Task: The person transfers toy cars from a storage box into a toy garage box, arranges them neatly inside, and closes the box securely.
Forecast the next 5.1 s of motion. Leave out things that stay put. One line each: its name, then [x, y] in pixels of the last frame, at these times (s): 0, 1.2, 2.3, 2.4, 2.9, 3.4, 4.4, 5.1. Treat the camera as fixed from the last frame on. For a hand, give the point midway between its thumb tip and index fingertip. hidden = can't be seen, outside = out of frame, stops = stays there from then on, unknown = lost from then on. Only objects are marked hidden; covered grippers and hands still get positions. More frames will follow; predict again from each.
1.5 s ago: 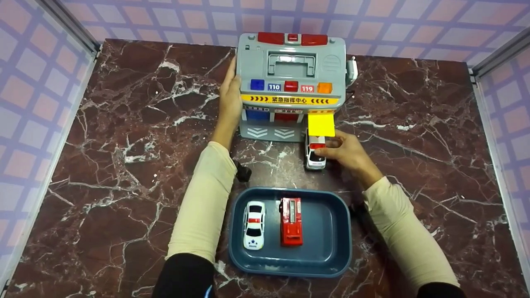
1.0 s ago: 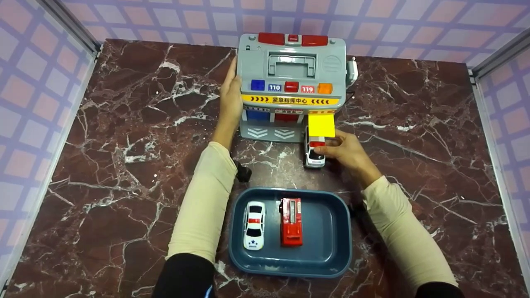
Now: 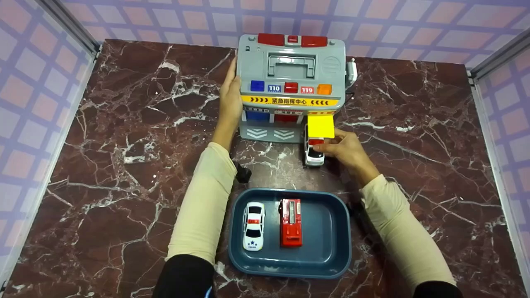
right hand: [312, 138] [311, 138] [315, 131] [314, 130] [315, 130] [317, 129] stops

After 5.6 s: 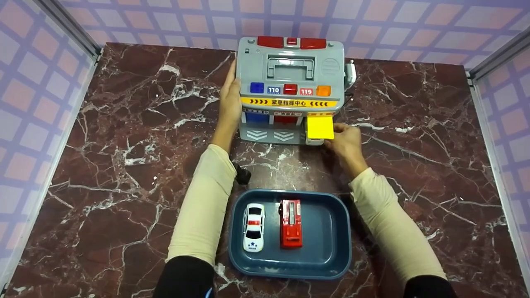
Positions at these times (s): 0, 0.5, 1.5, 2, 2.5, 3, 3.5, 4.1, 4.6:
right hand: [320, 128] [321, 128] [321, 126] [323, 125] [324, 125] [325, 125] [326, 122] [328, 123] [331, 121]

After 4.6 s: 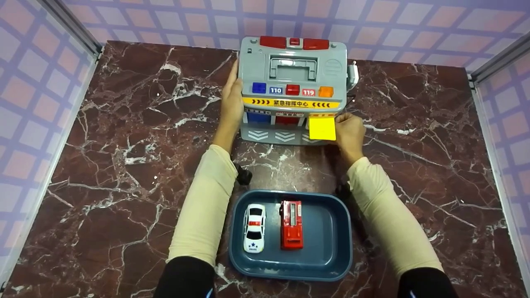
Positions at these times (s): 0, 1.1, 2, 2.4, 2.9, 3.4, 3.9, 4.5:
right hand: [333, 122] [327, 124] [325, 123] [327, 124] [328, 125] [340, 111] [324, 104] [317, 108]

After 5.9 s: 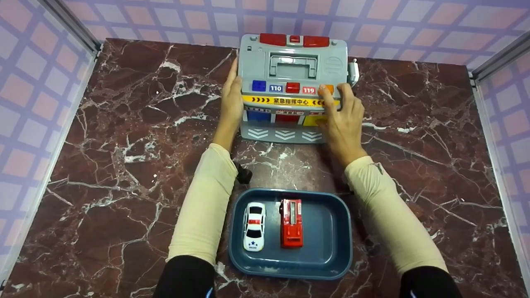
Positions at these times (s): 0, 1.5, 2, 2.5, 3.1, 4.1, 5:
right hand: [317, 100] [316, 98] [285, 93] [283, 93] [282, 93] [285, 94] [300, 155]

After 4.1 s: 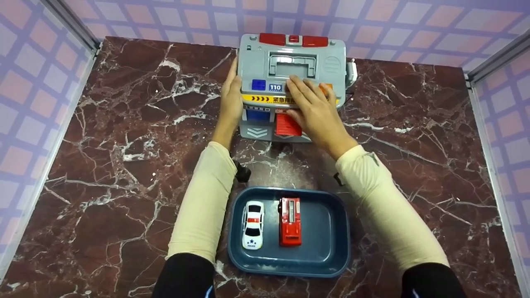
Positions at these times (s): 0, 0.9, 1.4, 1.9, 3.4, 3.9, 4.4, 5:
red toy fire truck: [290, 221] [290, 221] [290, 221] [290, 221] [287, 227] [286, 236] [286, 239] [291, 223]
right hand: [284, 93] [300, 153] [303, 183] [298, 202] [291, 217] [287, 217] [283, 225] [290, 209]

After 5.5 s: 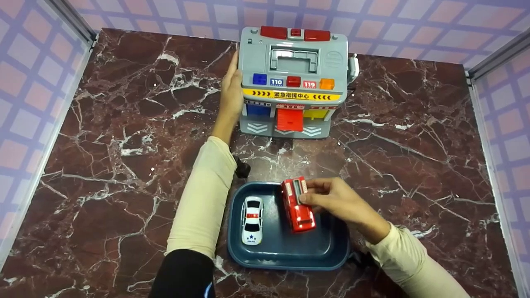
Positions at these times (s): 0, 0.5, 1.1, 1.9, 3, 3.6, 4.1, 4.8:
red toy fire truck: [299, 204] [306, 186] [308, 177] [309, 163] [306, 152] [305, 150] [303, 145] [297, 143]
right hand: [297, 190] [307, 171] [308, 163] [310, 150] [307, 139] [305, 137] [302, 132] [297, 130]

